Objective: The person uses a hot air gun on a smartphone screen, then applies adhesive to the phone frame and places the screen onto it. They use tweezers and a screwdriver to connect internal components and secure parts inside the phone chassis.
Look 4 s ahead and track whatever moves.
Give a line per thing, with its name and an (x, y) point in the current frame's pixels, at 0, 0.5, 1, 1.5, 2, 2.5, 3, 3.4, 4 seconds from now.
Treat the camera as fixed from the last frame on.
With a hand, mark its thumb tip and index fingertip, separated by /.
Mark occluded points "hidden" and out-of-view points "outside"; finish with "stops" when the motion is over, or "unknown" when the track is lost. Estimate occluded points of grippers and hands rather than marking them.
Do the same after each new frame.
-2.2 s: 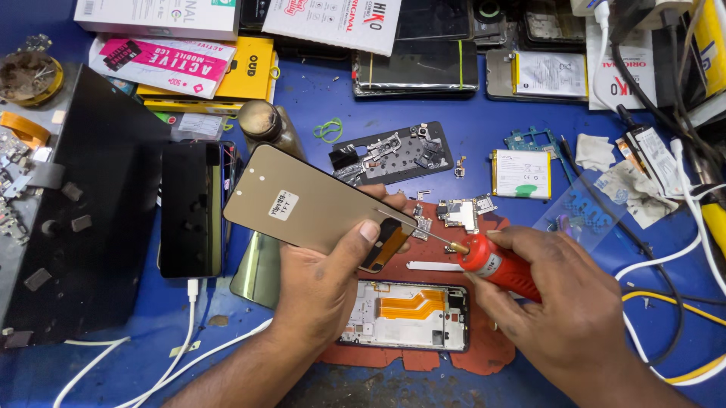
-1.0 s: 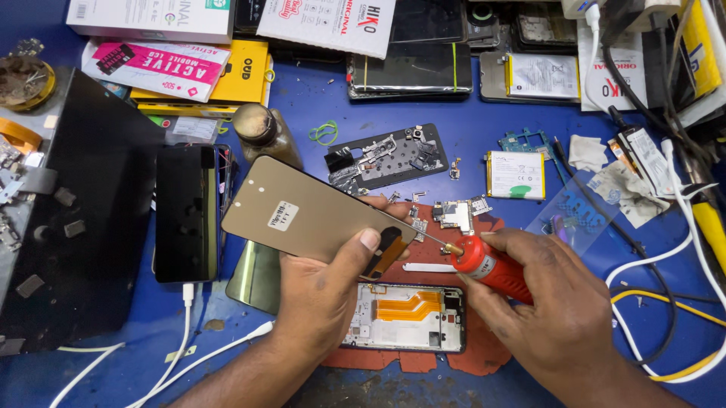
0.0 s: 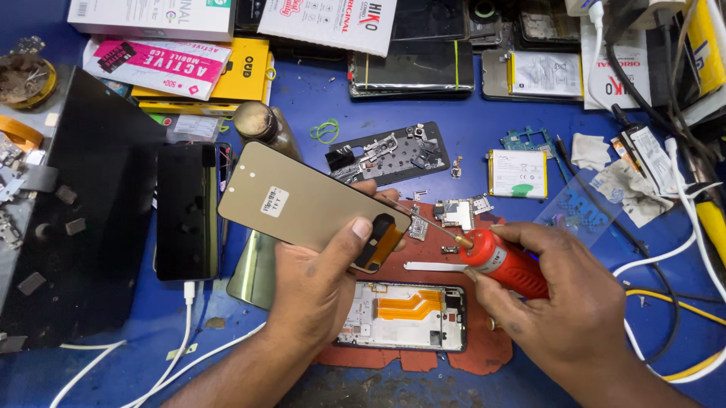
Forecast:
phone display panel with beige back: (313, 206) (338, 167) (323, 217) (262, 226) (444, 318) (658, 248) (620, 253) (610, 253) (594, 237)
red electric tool with metal tip: (506, 264) (549, 241) (579, 214) (586, 240) (578, 245) stops
phone frame chassis: (400, 316) (400, 316) (400, 316) (400, 316) (400, 316) (377, 317) (394, 305) (410, 348) (372, 325)
left hand: (366, 222)/(368, 187) (408, 208)/(403, 168) (391, 269)/(380, 245) (295, 300)/(299, 277) outside outside outside outside outside/(346, 374)
right hand: (476, 273)/(506, 229) (543, 223)/(596, 170) (557, 240)/(599, 208) (548, 253)/(589, 226) outside/(446, 369) (682, 372)/(701, 335) (628, 364)/(641, 334) (624, 362)/(638, 331) (604, 329)/(611, 302)

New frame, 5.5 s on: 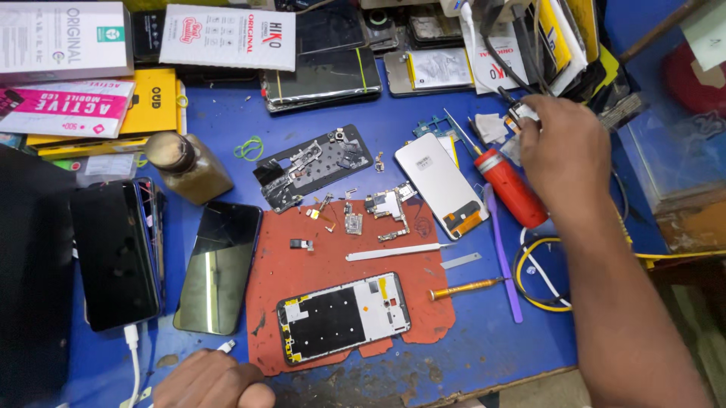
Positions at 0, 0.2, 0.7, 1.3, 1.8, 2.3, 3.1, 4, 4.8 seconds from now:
black, white and yellow glue tube: (523, 116) (523, 116) (635, 66) (532, 192) (388, 378) (397, 396) (437, 332) (340, 323) (328, 318)
left hand: (270, 380)/(252, 375) (266, 362)/(251, 354) (263, 360)/(252, 345) (333, 390)/(334, 383) outside/(348, 382) outside outside (268, 400)/(266, 360) (252, 382)/(254, 344)
right hand: (517, 123)/(524, 102) (520, 131)/(532, 111) (631, 73)/(636, 56) (529, 189)/(521, 166) outside/(379, 368) outside/(372, 392) (386, 376)/(388, 344) (294, 347)/(290, 323) (275, 331)/(269, 312)

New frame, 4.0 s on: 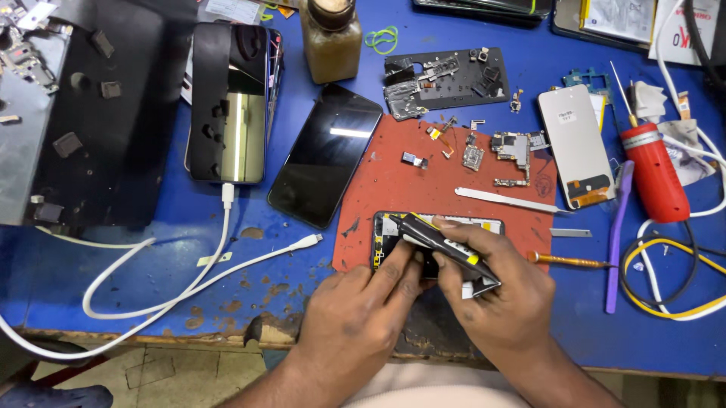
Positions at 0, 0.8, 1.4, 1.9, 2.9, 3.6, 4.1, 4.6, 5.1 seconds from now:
black, white and yellow glue tube: (450, 253) (427, 232) (427, 230) (429, 231) (447, 232) (464, 236) (482, 244) (498, 247) (518, 251)
left hand: (403, 297)/(413, 257) (382, 276)/(395, 239) (384, 272)/(396, 237) (384, 270)/(397, 233) (387, 270)/(402, 229) (393, 274)/(404, 237) (392, 281)/(409, 239) (397, 277)/(410, 242) (399, 279)/(412, 242)
right hand: (442, 254)/(455, 227) (418, 233)/(427, 210) (420, 231)/(428, 208) (423, 231)/(429, 207) (442, 236)/(449, 211) (460, 240)/(470, 217) (478, 249)/(489, 225) (497, 248)/(508, 227) (514, 253)/(527, 228)

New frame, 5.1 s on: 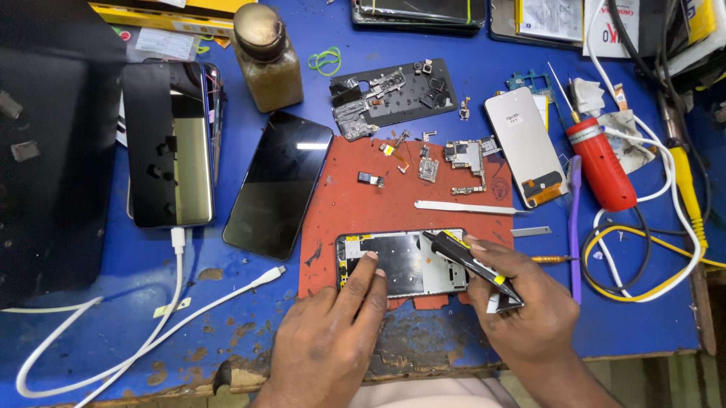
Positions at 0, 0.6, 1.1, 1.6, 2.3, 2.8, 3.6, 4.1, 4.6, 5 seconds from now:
black, white and yellow glue tube: (478, 269) (502, 269) (515, 272) (513, 273) (507, 286) (511, 302) (522, 323) (420, 282) (395, 265) (394, 264)
left hand: (367, 311)/(376, 273) (371, 310)/(379, 272) (370, 311)/(379, 273) (365, 314)/(376, 274) (364, 314)/(371, 274) (365, 314)/(375, 274) (365, 316)/(375, 276) (352, 324)/(350, 301) (343, 303)/(330, 283) (341, 302)/(329, 280)
right hand: (475, 269)/(482, 247) (499, 266)/(509, 249) (512, 272)/(522, 250) (512, 279)/(521, 252) (512, 292)/(517, 265) (517, 310)/(519, 282) (519, 330)/(527, 296) (412, 285)/(421, 260) (393, 271)/(395, 241) (393, 270)/(394, 241)

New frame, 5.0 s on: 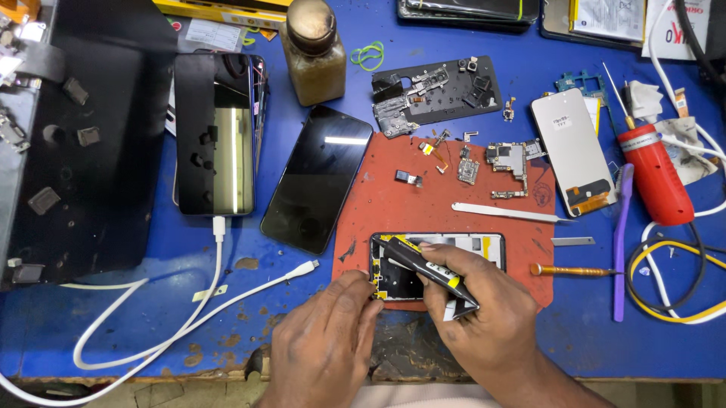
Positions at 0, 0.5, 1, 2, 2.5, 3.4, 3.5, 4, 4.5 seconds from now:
black, white and yellow glue tube: (433, 273) (434, 275) (435, 282) (438, 295) (438, 306) (438, 317) (439, 318) (445, 319) (454, 303)
left hand: (375, 308)/(364, 285) (374, 307)/(363, 282) (375, 303)/(364, 283) (377, 303)/(363, 287) (376, 305)/(359, 279) (376, 301)/(359, 274) (379, 300)/(370, 272) (377, 308)/(380, 256) (378, 313)/(383, 256)
right hand: (432, 280)/(435, 249) (428, 280)/(434, 250) (428, 284)/(434, 260) (436, 299)/(439, 273) (434, 310)/(435, 281) (434, 321)/(432, 292) (436, 322)/(434, 293) (441, 332)/(437, 299) (458, 320)/(442, 285)

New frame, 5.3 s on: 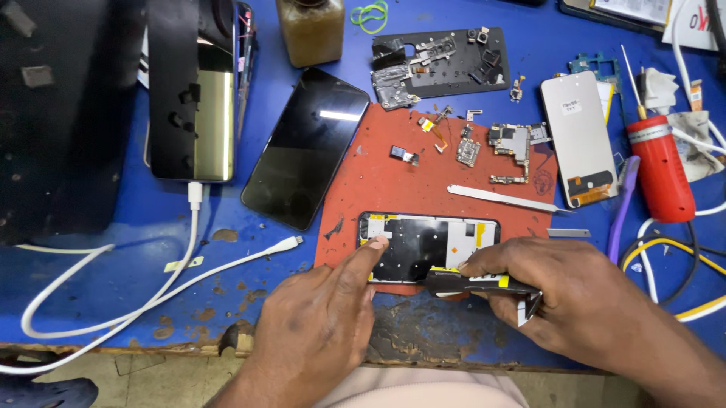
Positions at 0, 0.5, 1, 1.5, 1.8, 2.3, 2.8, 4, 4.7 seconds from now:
black, white and yellow glue tube: (483, 284) (526, 289) (551, 290) (556, 287) (557, 279) (562, 241) (696, 157) (601, 341) (599, 347)
left hand: (367, 294)/(372, 236) (383, 299)/(381, 240) (374, 305)/(397, 259) (377, 303)/(398, 259) (373, 307)/(395, 259) (374, 305)/(394, 259) (370, 311)/(393, 266) (568, 360)/(567, 325) (577, 370)/(576, 338)
right hand: (489, 308)/(473, 270) (533, 311)/(517, 276) (563, 312)/(541, 279) (582, 312)/(546, 273) (578, 300)/(547, 266) (568, 268)/(546, 231) (663, 175)/(668, 143) (606, 351)/(588, 314) (606, 357)/(588, 321)

